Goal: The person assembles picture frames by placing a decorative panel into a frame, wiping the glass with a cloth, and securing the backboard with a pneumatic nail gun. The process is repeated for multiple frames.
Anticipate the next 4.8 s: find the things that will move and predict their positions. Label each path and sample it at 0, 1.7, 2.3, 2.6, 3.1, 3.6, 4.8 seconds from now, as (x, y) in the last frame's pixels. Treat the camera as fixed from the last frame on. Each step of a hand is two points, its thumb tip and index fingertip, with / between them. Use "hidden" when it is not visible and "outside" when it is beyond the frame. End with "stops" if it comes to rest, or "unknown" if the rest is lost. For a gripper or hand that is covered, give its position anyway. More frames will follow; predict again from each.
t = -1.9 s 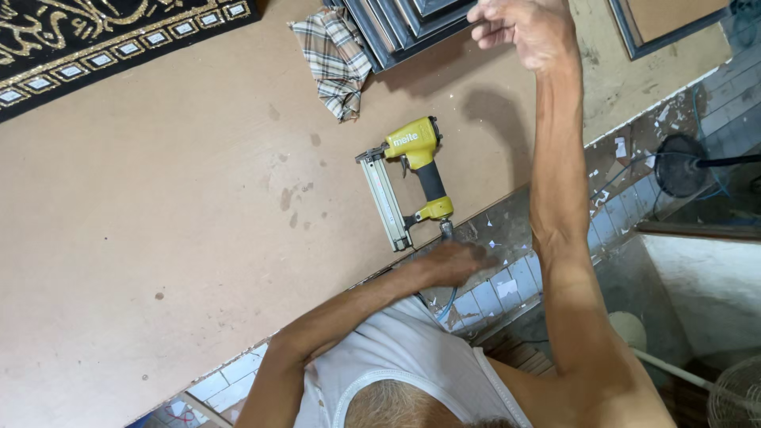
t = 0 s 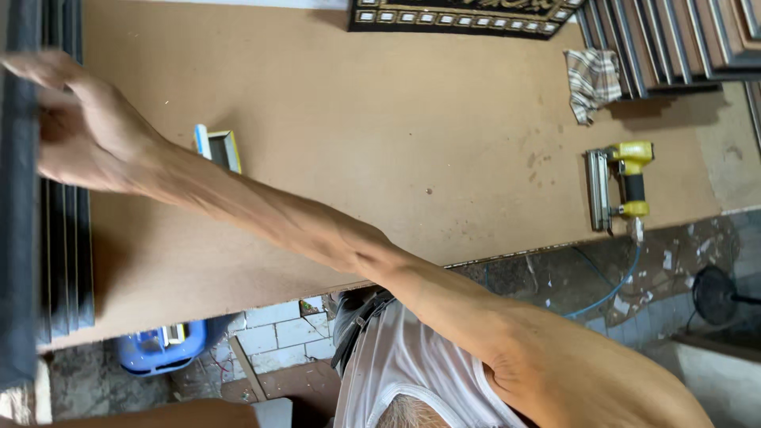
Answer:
plaid cloth: (592, 81) (537, 144) (486, 170) (459, 173) (416, 184) (478, 199) (366, 200)
dark-edged picture frame with glass: (18, 214) (447, 170) (428, 169) (427, 171) (434, 174) (424, 180) hidden
left hand: (26, 370)/(35, 375) (294, 181)/(295, 171) (307, 168)/(299, 161) (308, 172)/(302, 166) (308, 170)/(307, 163) (298, 178)/(298, 169) unknown
right hand: (85, 40)/(52, 54) (510, 154)/(514, 140) (469, 177)/(494, 144) (446, 201)/(451, 152) (403, 220)/(409, 175) (469, 220)/(506, 220) (371, 239)/(353, 193)

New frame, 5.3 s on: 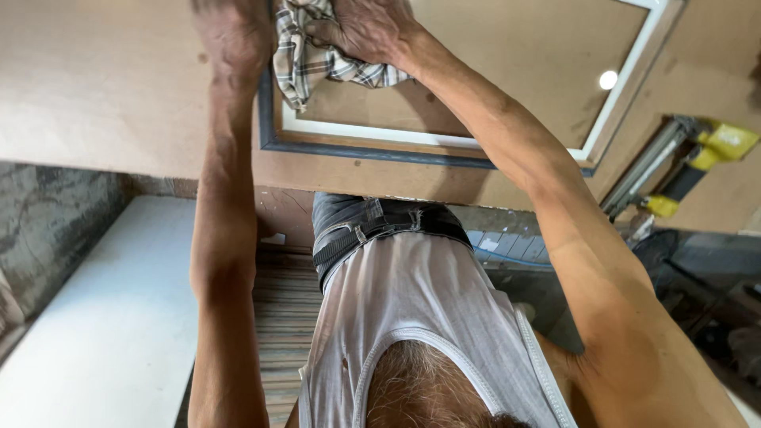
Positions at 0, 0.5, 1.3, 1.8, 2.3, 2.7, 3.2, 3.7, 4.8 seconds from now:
plaid cloth: (319, 53) (536, 101) (723, 54) (740, 108) stops
dark-edged picture frame with glass: hidden hidden (475, 56) (488, 61) (488, 61) (488, 61) (488, 61) (452, 56) (420, 44)
black and gold calligraphy panel with brown back: hidden hidden hidden outside outside outside (385, 36) (397, 41) (404, 36)
right hand: (305, 42)/(339, 10) (502, 132)/(541, 71) (702, 41)/(729, 20) unknown

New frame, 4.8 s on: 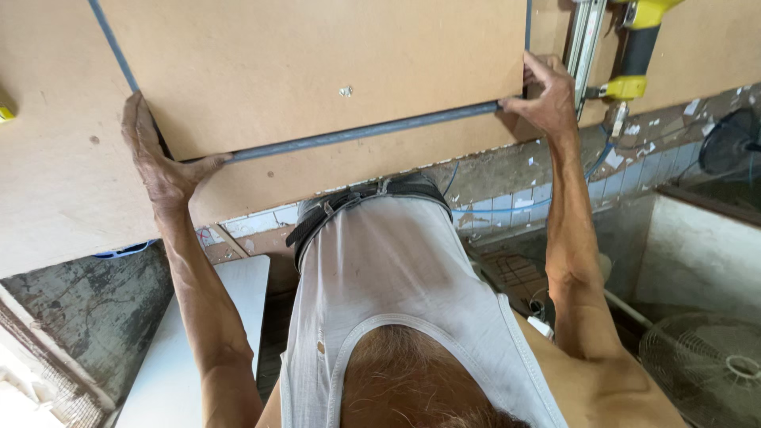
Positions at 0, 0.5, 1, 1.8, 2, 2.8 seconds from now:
dark-edged picture frame with glass: (321, 42) (334, 32) (333, 60) (296, 6) stops
black and gold calligraphy panel with brown back: (321, 42) (335, 35) (333, 61) (296, 6) stops
left hand: (233, 156)/(143, 97) outside outside (385, 150)/(393, 102) (395, 146)/(399, 97) outside

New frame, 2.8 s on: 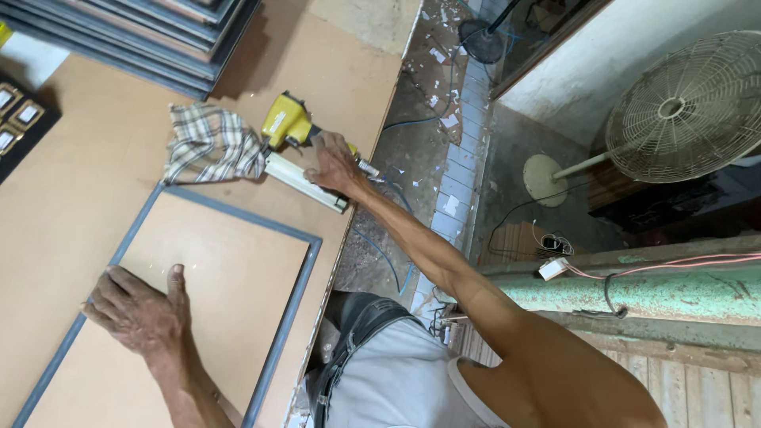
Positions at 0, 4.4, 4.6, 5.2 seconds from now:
yellow pneumatic nail gun: (303, 145) (223, 197) (196, 210) (202, 192)
right hand: (302, 173)/(308, 133) (240, 214)/(220, 208) (201, 220)/(183, 216) (210, 203)/(195, 196)

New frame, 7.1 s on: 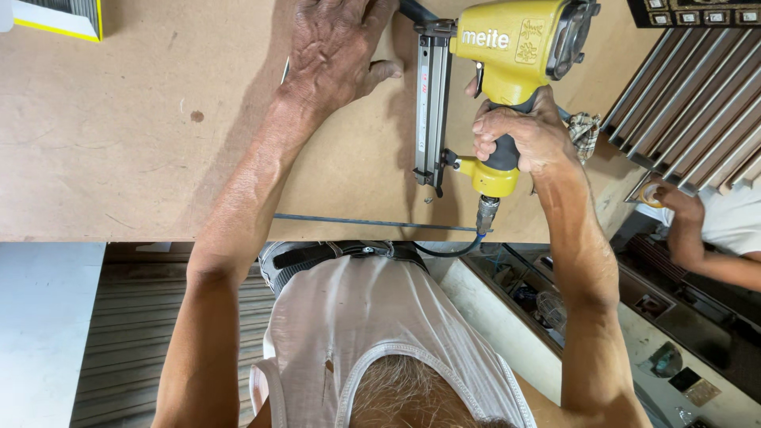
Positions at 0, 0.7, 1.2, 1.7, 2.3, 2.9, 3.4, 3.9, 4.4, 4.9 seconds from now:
yellow pneumatic nail gun: (499, 81) (445, 93) (421, 84) (382, 173) (372, 185) (395, 230) (396, 236) (438, 250) (446, 253) (449, 252)
dark-edged picture frame with glass: (398, 131) (401, 137) (400, 131) (400, 141) (391, 138) (411, 155) (402, 150) (411, 163) (399, 173) (400, 175)
black and gold calligraphy panel with brown back: (398, 131) (401, 137) (400, 131) (400, 141) (391, 138) (411, 155) (402, 150) (411, 163) (399, 173) (400, 175)
left hand: (392, 75)/outside (337, 108)/(305, 55) (342, 105)/(318, 60) (311, 172)/(284, 139) (311, 163)/(290, 133) (293, 191)/(311, 171) (297, 189)/(313, 170) (334, 195)/(351, 180) (375, 208)/(391, 194) (379, 206)/(395, 193)
right hand: (479, 127)/(473, 93) (445, 138)/(429, 99) (424, 129)/(415, 92) (394, 209)/(380, 170) (387, 211)/(374, 177) (392, 258)/(388, 236) (387, 263)/(383, 238) (429, 273)/(426, 249) (433, 276)/(431, 255) (432, 276)/(431, 255)

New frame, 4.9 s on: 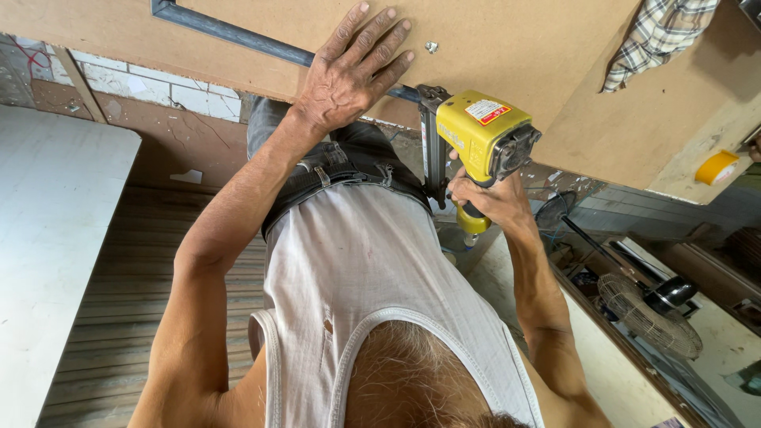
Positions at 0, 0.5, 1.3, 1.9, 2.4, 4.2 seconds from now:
yellow pneumatic nail gun: (478, 145) (523, 174) (542, 184) (603, 151) (629, 118) (629, 118)
dark-edged picture frame with glass: (410, 24) (378, 32) (351, 28) outside outside outside
black and gold calligraphy panel with brown back: (410, 24) (378, 32) (351, 28) outside outside outside
left hand: (384, 79)/(404, 57) (409, 88)/(428, 71) (464, 110)/(485, 97) (469, 112)/(472, 74) outside (510, 53)/(526, 10)
right hand: (454, 184)/(455, 156) (494, 207)/(500, 176) (509, 214)/(513, 187) (586, 170)/(585, 147) (537, 41)/(557, 36) outside

